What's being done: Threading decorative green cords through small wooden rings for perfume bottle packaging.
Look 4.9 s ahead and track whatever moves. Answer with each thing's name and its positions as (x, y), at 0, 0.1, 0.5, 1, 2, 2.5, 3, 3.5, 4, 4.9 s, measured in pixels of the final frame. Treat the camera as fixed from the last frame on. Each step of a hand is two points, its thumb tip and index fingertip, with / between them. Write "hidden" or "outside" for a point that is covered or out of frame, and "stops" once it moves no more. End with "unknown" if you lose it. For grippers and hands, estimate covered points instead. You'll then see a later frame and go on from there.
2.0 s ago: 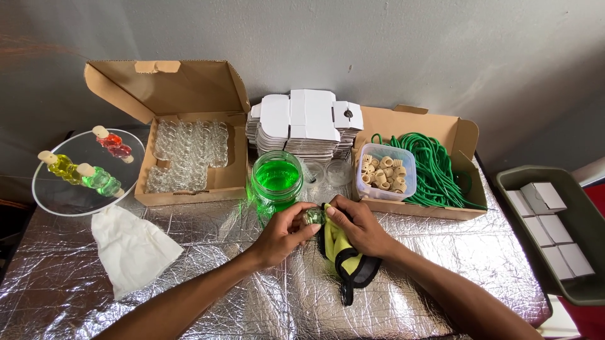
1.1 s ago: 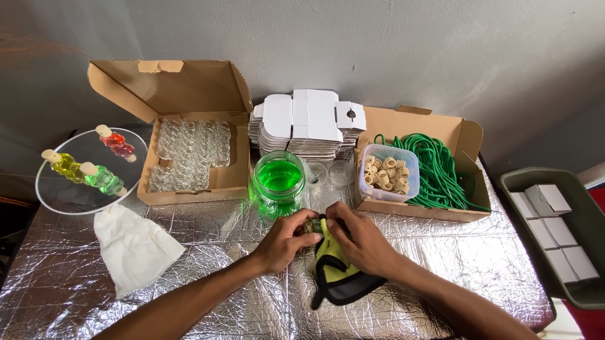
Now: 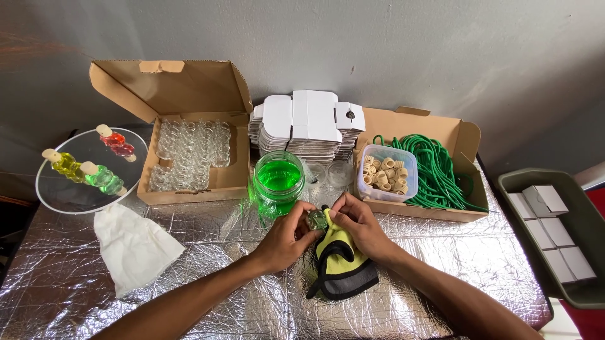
left hand: (319, 232)/(317, 216) (316, 231)/(314, 211) (311, 227)/(318, 211) (312, 217)/(318, 211) (320, 231)/(320, 210) (316, 226)/(319, 211) (314, 220)/(319, 211) (319, 226)/(318, 211) stops

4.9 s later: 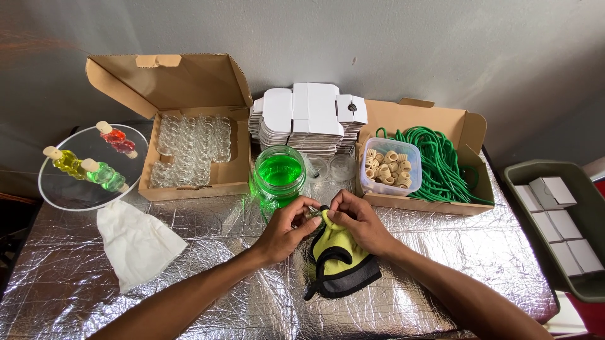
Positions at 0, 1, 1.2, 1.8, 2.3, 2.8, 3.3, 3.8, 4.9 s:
yellow-green cloth with black trim: (343, 259) (342, 258) (341, 258) (341, 259) (341, 260) (348, 269) (358, 272) (382, 261) (417, 266)
left hand: (317, 220)/(320, 209) (317, 221)/(321, 209) (317, 221)/(321, 210) (317, 221)/(320, 210) (313, 217)/(318, 209) (309, 212)/(320, 205) (312, 215)/(320, 203) (316, 220)/(327, 202) (325, 239)/(321, 204)
right hand: (328, 213)/(330, 216) (328, 213)/(328, 215) (328, 214)/(329, 215) (327, 214)/(329, 216) (328, 213)/(328, 216) (331, 230)/(331, 235) (337, 236)/(338, 234) (336, 261)/(343, 259) (372, 255)/(398, 254)

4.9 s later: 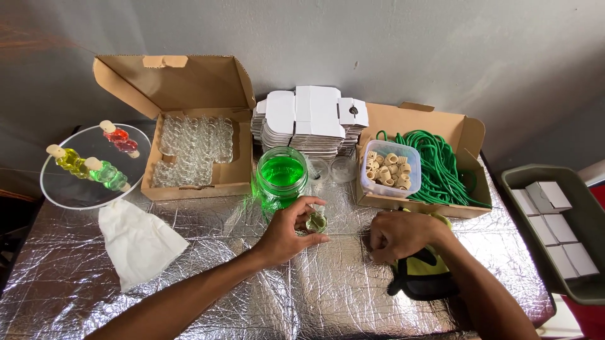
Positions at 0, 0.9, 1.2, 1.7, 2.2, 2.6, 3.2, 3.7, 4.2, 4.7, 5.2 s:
small glass bottle with green liquid: (316, 223) (314, 218) (318, 214) stops
left hand: (327, 239)/(323, 205) (316, 223)/(320, 213) (309, 225)/(310, 239) (304, 226)/(324, 227) (312, 231)/(328, 232) (315, 228)/(324, 229) (314, 227)/(326, 228) (328, 243)/(331, 230) (325, 253)/(327, 235) (326, 238)/(326, 225) (324, 237)/(325, 222)
right hand: (373, 256)/(399, 255) (372, 203)/(373, 207) (378, 174)/(379, 182) (358, 188)/(366, 184) (359, 187)/(369, 184) (364, 189)/(368, 182) (369, 180)/(377, 168) (345, 228)/(342, 225) (331, 253)/(323, 244) (375, 188)/(371, 187) (365, 182)/(374, 189)

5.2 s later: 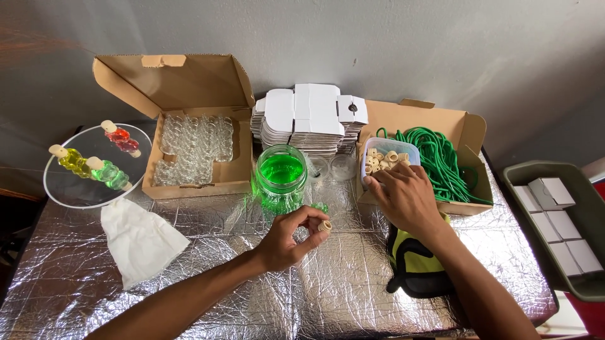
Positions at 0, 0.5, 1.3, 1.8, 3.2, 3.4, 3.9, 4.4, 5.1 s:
right hand: (366, 179)/(375, 187) (362, 182)/(375, 186) (356, 185)/(378, 190) (355, 180)/(381, 189) (360, 180)/(378, 184) (363, 188)/(387, 192) stops

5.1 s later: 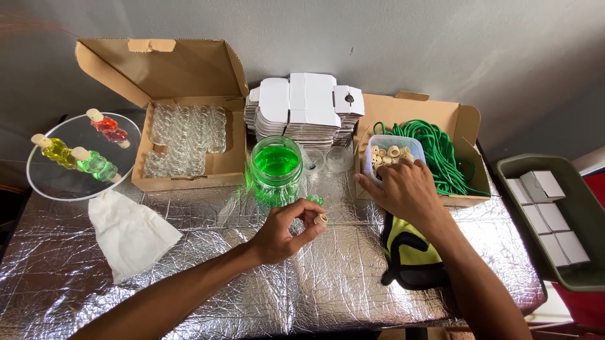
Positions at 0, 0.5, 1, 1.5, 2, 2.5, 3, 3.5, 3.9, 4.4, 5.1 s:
tiny wooden bead: hidden hidden hidden hidden hidden hidden hidden hidden hidden (376, 167) (354, 196)
right hand: (360, 178)/(386, 186) (360, 177)/(385, 188) (361, 178)/(385, 185) (359, 174)/(381, 181) (359, 177)/(380, 179) (360, 181)/(375, 181) (362, 182)/(377, 183) (363, 184)/(369, 178) (368, 179)/(371, 173) (374, 169)/(376, 161) (339, 227)/(345, 226)

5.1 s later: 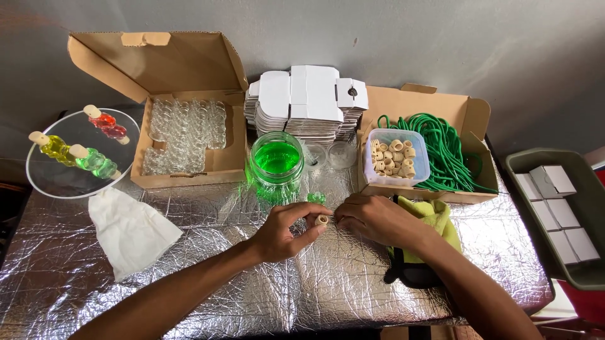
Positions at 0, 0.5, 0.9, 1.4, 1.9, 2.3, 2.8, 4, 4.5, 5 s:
tiny wooden bead: (355, 193) (339, 215) (339, 215) (339, 215) (339, 215) (339, 215) (339, 215) hidden hidden hidden
green cord: hidden hidden hidden (486, 114) (524, 175) (473, 200) (360, 222) (344, 217) (343, 227) (345, 222)
left hand: (323, 226)/(329, 214) (321, 229)/(328, 218) (324, 231)/(329, 219) (322, 230)/(328, 220) (323, 229)/(328, 219) (323, 229)/(327, 219) (322, 230)/(330, 220) (322, 226)/(331, 216) (326, 235)/(333, 228) (324, 229)/(332, 224)
right hand: (340, 224)/(346, 223) (386, 182)/(386, 183) (432, 152)/(441, 157) (512, 115)/(505, 104) (546, 165)/(564, 160) (440, 184)/(425, 202) (338, 237)/(366, 240) (351, 207)/(339, 213) (330, 234)/(330, 217) (348, 208)/(343, 209)

